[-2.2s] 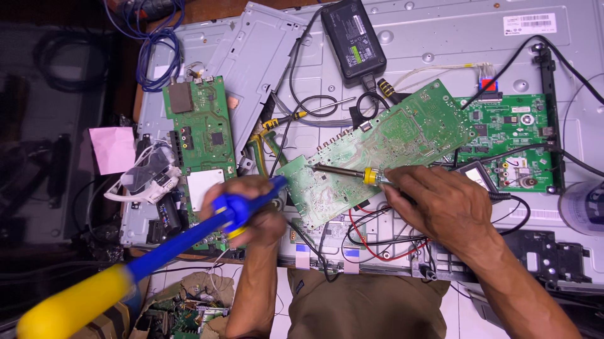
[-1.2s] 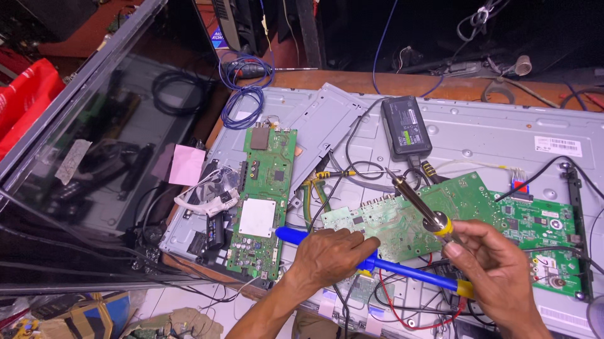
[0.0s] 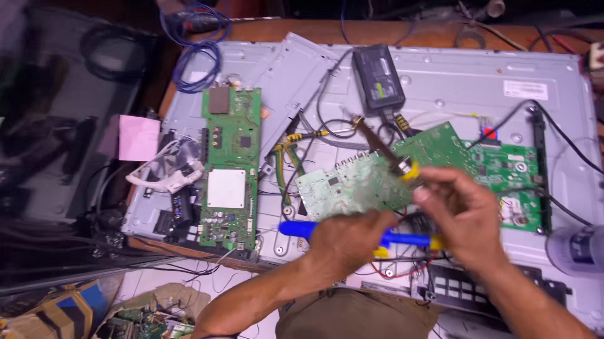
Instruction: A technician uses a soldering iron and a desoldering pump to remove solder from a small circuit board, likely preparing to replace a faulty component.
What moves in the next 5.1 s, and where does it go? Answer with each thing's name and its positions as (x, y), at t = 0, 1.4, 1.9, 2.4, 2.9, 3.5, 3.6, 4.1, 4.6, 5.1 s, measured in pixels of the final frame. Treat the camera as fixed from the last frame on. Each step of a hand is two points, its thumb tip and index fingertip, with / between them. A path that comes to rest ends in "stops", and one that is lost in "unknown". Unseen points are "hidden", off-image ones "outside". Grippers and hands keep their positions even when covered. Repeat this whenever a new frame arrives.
blue and yellow desoldering pump: (382, 238) (231, 148) (240, 145) (243, 144) (236, 156) (234, 155) (234, 155) (233, 153) (236, 149) (258, 165)
soldering iron with yellow collar: (408, 170) (371, 200) stops
left hand: (379, 228)/(383, 232) (246, 181)/(242, 137) (251, 175)/(249, 135) (257, 176)/(253, 135) (254, 188)/(248, 144) (251, 188)/(245, 144) (251, 187)/(245, 144) (249, 186)/(244, 143) (252, 181)/(248, 139) (280, 196)/(272, 151)
right hand: (423, 196)/(427, 177) (388, 217)/(387, 210) stops

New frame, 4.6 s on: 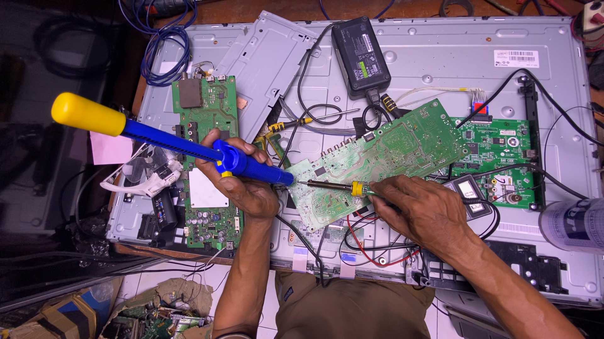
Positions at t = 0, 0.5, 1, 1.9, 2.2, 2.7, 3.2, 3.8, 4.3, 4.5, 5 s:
blue and yellow desoldering pump: (201, 152) (228, 166) (209, 160) (200, 146) (198, 140) (194, 146) (173, 175) (178, 179) (165, 191) (171, 188) (173, 187)
soldering iron with yellow collar: (358, 188) (359, 189) (367, 163) (370, 179) (371, 185) (366, 190) (368, 186) (378, 190) stops
left hand: (221, 186)/(214, 138) (255, 199)/(245, 148) (254, 184)/(231, 154) (241, 158)/(218, 138) (234, 155)/(219, 136) (234, 160)/(216, 141) (218, 173)/(191, 158) (228, 178)/(200, 160) (206, 189)/(176, 169) (212, 187)/(183, 169) (211, 186)/(186, 167)
right hand: (377, 203)/(376, 198) (378, 205)/(377, 200) (385, 184)/(382, 172) (387, 192)/(386, 183) (389, 199)/(389, 191) (384, 205)/(384, 197) (388, 202)/(388, 194) (398, 206)/(399, 199) stops

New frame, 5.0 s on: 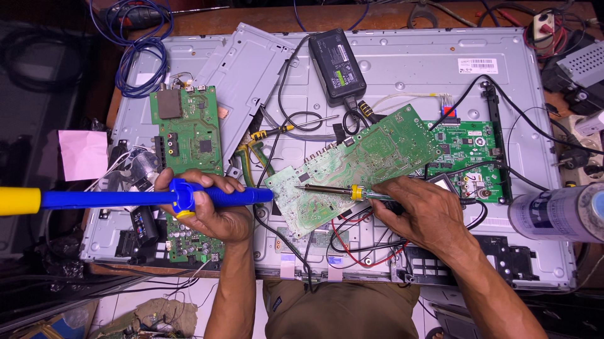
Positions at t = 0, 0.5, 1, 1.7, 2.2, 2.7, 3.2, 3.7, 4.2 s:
blue and yellow desoldering pump: (156, 198) (156, 194) (160, 192) (172, 168) (178, 169) stops
soldering iron with yellow collar: (357, 192) (360, 191) (360, 193) (349, 194) (341, 193) stops
left hand: (195, 196)/(168, 177) (198, 194)/(171, 175) (204, 192)/(178, 173) (219, 175)/(190, 155) (221, 175)/(196, 155) stops
right hand: (376, 205)/(377, 198) (378, 205)/(378, 198) (379, 207)/(378, 199) (368, 207)/(368, 200) (359, 205)/(360, 198) stops

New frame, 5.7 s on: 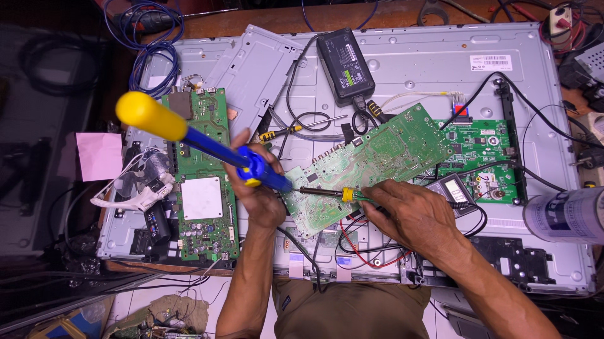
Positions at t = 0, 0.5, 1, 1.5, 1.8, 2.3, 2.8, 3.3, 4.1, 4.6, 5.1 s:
blue and yellow desoldering pump: (229, 156) (180, 198) (354, 233) (362, 239) (295, 238) (344, 226) (203, 136) (207, 140) stops
soldering iron with yellow collar: (348, 194) (371, 186) (431, 167) (396, 166) (362, 165) (440, 127) (354, 184) (350, 189) stops
left hand: (249, 205)/(243, 141) (217, 238)/(217, 172) (325, 232)/(345, 218) (343, 232)/(357, 229) (364, 226)/(367, 235) (326, 235)/(330, 221) (224, 176)/(227, 131) (234, 178)/(226, 129) (230, 179)/(224, 130) stops
right hand: (367, 208)/(366, 202) (391, 205)/(387, 194) (437, 191)/(436, 170) (407, 193)/(405, 176) (379, 198)/(378, 174) (443, 169)/(446, 147) (365, 198)/(368, 187) stops

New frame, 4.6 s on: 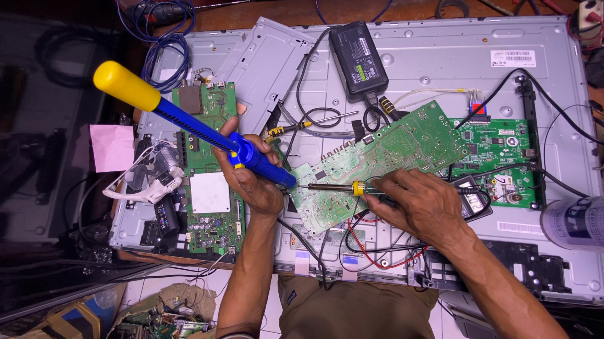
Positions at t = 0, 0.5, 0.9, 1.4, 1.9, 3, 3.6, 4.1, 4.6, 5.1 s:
blue and yellow desoldering pump: (214, 138) (213, 139) (213, 138) (216, 133) (233, 133) (190, 241) (194, 245) (194, 252) (198, 247) (358, 227)
soldering iron with yellow collar: (359, 188) (358, 188) (358, 187) (357, 186) (357, 185) (339, 159) (335, 146) (334, 132) (337, 142) (438, 133)
left hand: (236, 176)/(232, 125) (235, 177)/(231, 127) (235, 177)/(232, 127) (237, 170)/(234, 120) (257, 175)/(253, 125) (234, 216)/(214, 211) (235, 223)/(214, 220) (239, 226)/(219, 222) (245, 220)/(227, 217) (342, 218)/(338, 210)
right hand: (372, 199)/(375, 191) (372, 200)/(375, 191) (371, 199)/(376, 191) (370, 196)/(375, 188) (370, 195)/(374, 188) (350, 175)/(351, 155) (337, 165)/(348, 143) (336, 153)/(353, 133) (343, 164)/(352, 146) (418, 183)/(402, 157)

